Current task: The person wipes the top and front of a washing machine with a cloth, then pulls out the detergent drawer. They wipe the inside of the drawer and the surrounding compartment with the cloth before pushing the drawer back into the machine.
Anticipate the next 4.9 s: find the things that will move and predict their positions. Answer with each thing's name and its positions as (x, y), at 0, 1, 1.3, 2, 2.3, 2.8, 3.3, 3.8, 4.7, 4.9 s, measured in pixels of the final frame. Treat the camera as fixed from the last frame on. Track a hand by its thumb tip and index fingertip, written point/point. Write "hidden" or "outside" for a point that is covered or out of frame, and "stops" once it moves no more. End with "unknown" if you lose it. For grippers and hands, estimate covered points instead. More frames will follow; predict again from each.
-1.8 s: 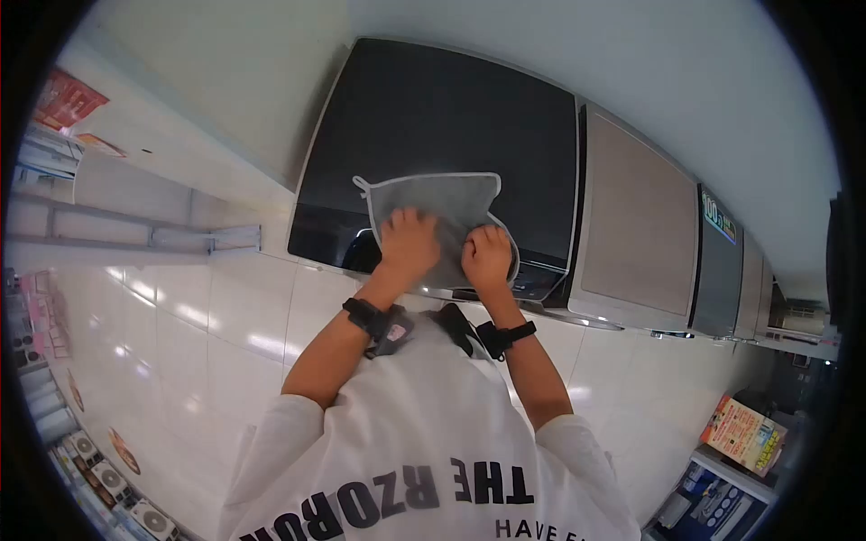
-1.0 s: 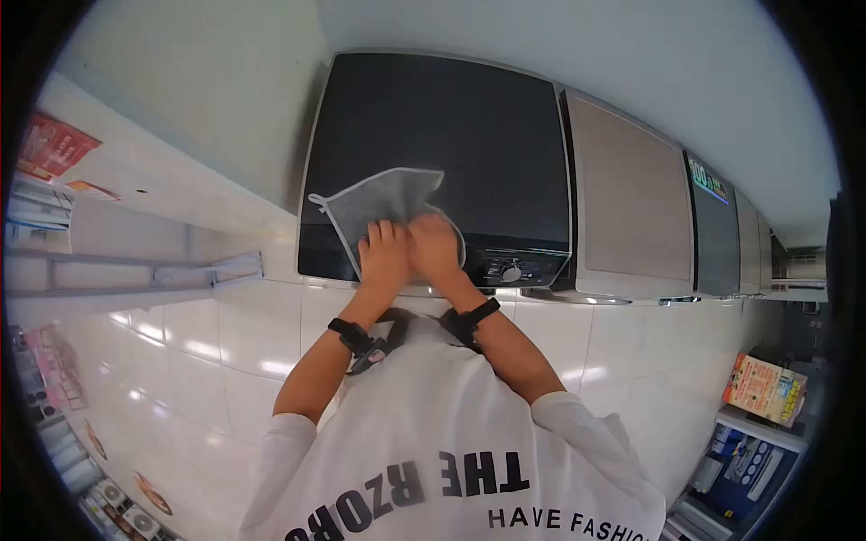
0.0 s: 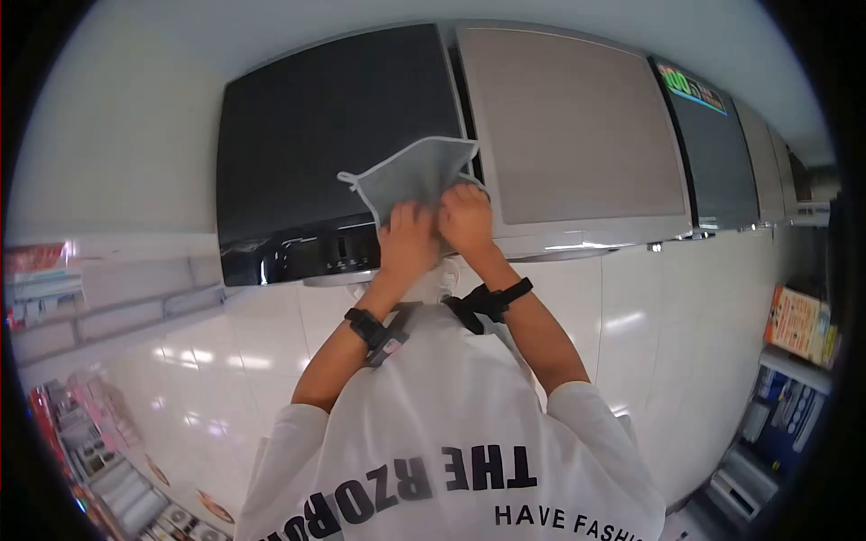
gray cleaning cloth: (419, 191) (342, 200) (307, 202) (357, 191) (442, 178) (474, 177) (392, 189) (312, 203) (421, 169) (512, 176)
left hand: (427, 240)/(426, 209) (360, 230)/(349, 209) (320, 221)/(312, 212) (369, 209)/(365, 201) (451, 199)/(447, 191) (484, 201)/(484, 190) (407, 210)/(400, 196) (316, 225)/(310, 212) (417, 201)/(412, 170) (508, 205)/(511, 175)
right hand: (445, 209)/(446, 204) (370, 203)/(372, 203) (325, 213)/(327, 210) (373, 199)/(378, 200) (458, 189)/(462, 191) (491, 186)/(496, 188) (403, 192)/(412, 193) (319, 213)/(322, 208) (430, 202)/(440, 175) (522, 209)/(536, 187)

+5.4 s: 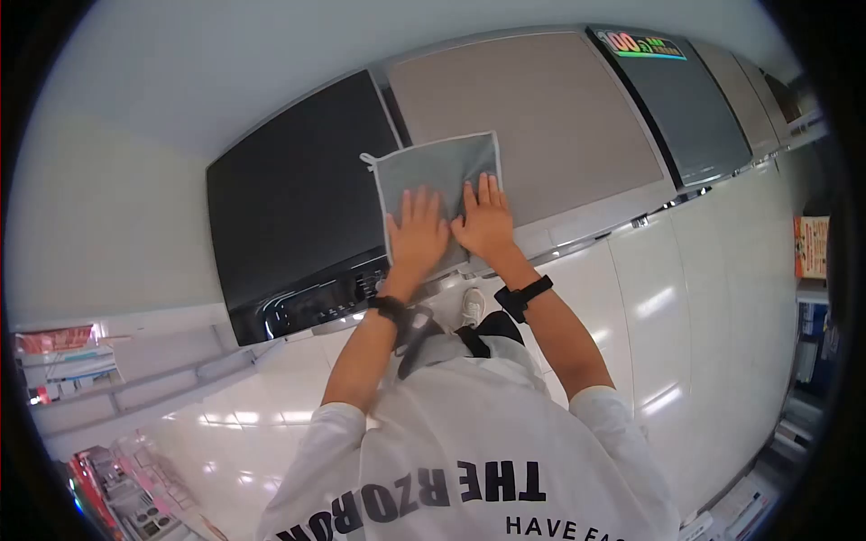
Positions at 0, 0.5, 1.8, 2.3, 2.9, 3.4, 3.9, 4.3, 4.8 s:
gray cleaning cloth: (440, 193) (393, 217) (502, 218) (594, 202) (528, 224) (551, 211) (548, 207) (593, 199) (541, 228)
left hand: (442, 224)/(434, 196) (385, 245)/(378, 219) (509, 239)/(493, 215) (588, 254)/(590, 221) (514, 264)/(513, 238) (555, 250)/(559, 226) (565, 237)/(555, 216) (589, 243)/(593, 215) (533, 272)/(536, 247)
right hand: (459, 215)/(471, 181) (419, 235)/(429, 201) (543, 252)/(534, 231) (621, 234)/(621, 207) (580, 249)/(569, 221) (583, 242)/(571, 209) (592, 242)/(582, 208) (636, 226)/(632, 193) (594, 244)/(581, 218)

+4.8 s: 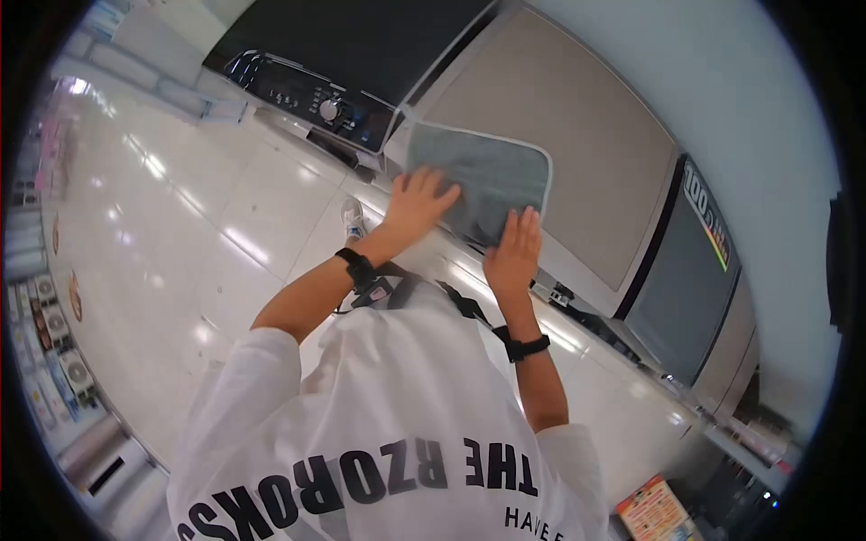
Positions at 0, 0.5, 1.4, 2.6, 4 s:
gray cleaning cloth: (476, 181) (413, 138) (386, 140) (381, 176) (410, 252)
left hand: (434, 204)/(456, 188) (382, 172)/(390, 148) (381, 191)/(397, 191) (347, 167)/(361, 163) (400, 219)/(385, 211)
right hand: (503, 245)/(514, 213) (413, 199)/(418, 172) (385, 185)/(389, 152) (406, 217)/(407, 206) (442, 261)/(439, 257)

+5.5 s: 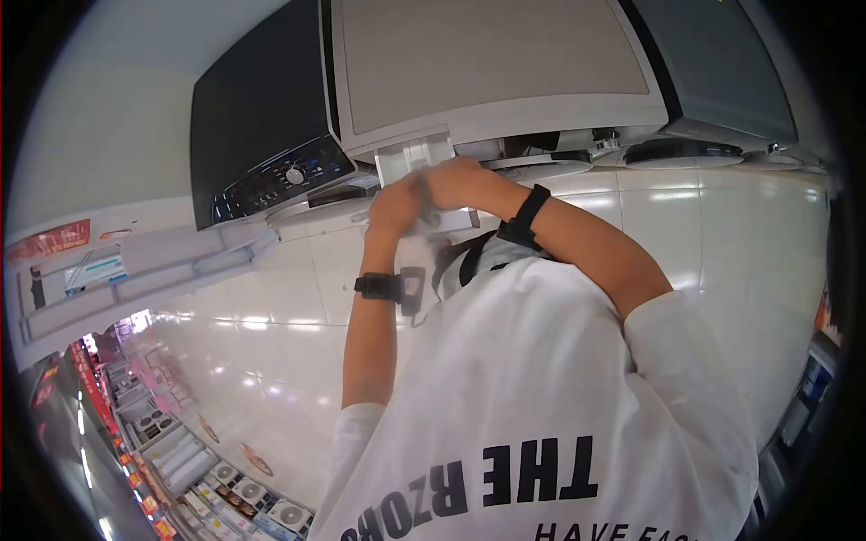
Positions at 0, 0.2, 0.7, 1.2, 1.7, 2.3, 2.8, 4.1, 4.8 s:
left hand: (418, 187)/(419, 170) (419, 187)/(417, 172) (421, 182)/(417, 168) (420, 179)/(418, 170) (409, 194)/(405, 182) (412, 205)/(412, 202) (411, 204)/(410, 201) (394, 211)/(389, 211) (392, 209)/(388, 211)
right hand: (437, 194)/(432, 177) (435, 194)/(433, 180) (432, 188)/(424, 174) (440, 188)/(430, 171) (451, 198)/(445, 192) (432, 187)/(436, 177) (423, 180)/(426, 175) stops

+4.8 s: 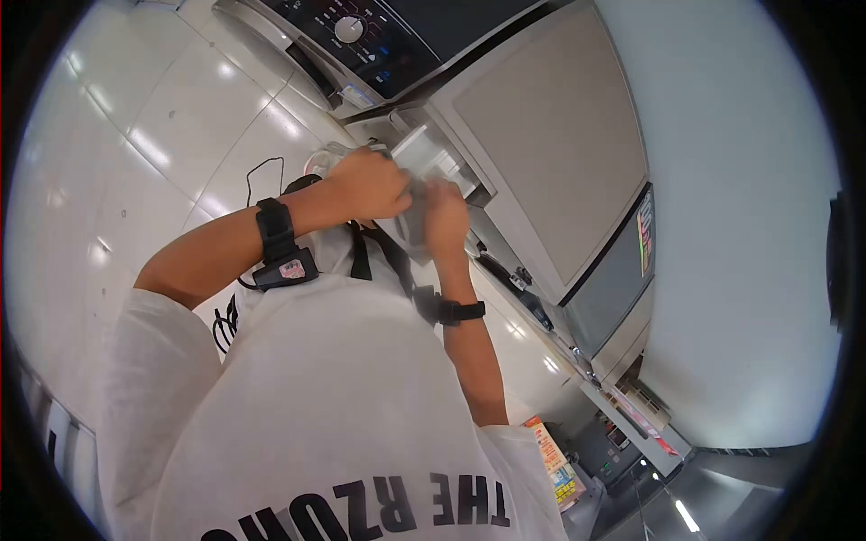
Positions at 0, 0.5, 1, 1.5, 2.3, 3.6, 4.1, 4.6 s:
left hand: (401, 198)/(386, 186) (401, 197)/(387, 187) (401, 202)/(387, 193) (401, 205)/(387, 194) (400, 206)/(385, 195) (402, 205)/(384, 196) (403, 205)/(390, 198) (398, 207)/(396, 202)

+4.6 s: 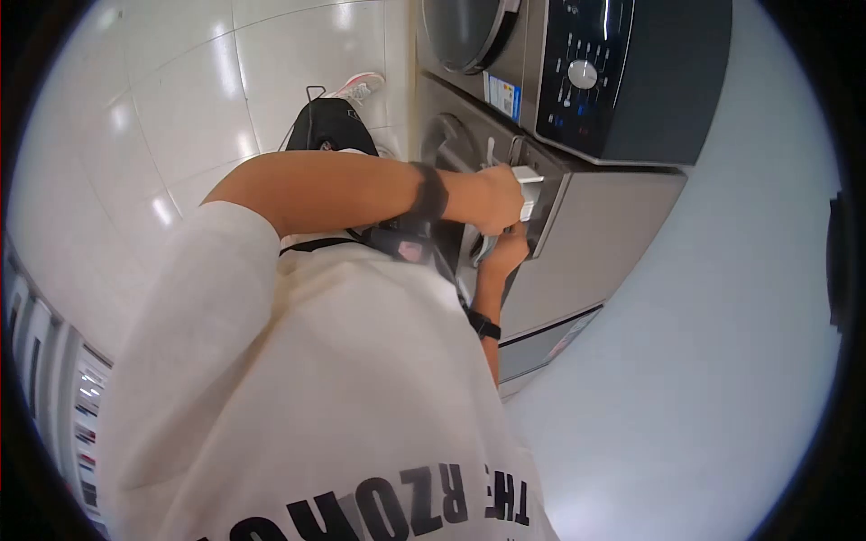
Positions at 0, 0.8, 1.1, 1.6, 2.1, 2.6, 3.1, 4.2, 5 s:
gray cleaning cloth: (487, 239) (478, 239) (485, 240) (513, 269) (498, 242) (499, 248) (480, 238) (453, 248) (455, 250)
left hand: (489, 223)/(486, 215) (490, 224)/(482, 211) (497, 219)/(485, 202) (477, 310)/(482, 307) (469, 288)/(469, 285) (471, 291)/(476, 289) (462, 287)/(474, 277) (434, 257)/(436, 249) (440, 270)/(439, 259)
right hand: (499, 220)/(505, 215) (498, 235)/(507, 217) (489, 250)/(500, 236) (538, 288)/(544, 282) (506, 226)/(508, 221) (505, 242)/(507, 234) (494, 241)/(498, 219) (487, 188)/(485, 183) (473, 192)/(475, 192)

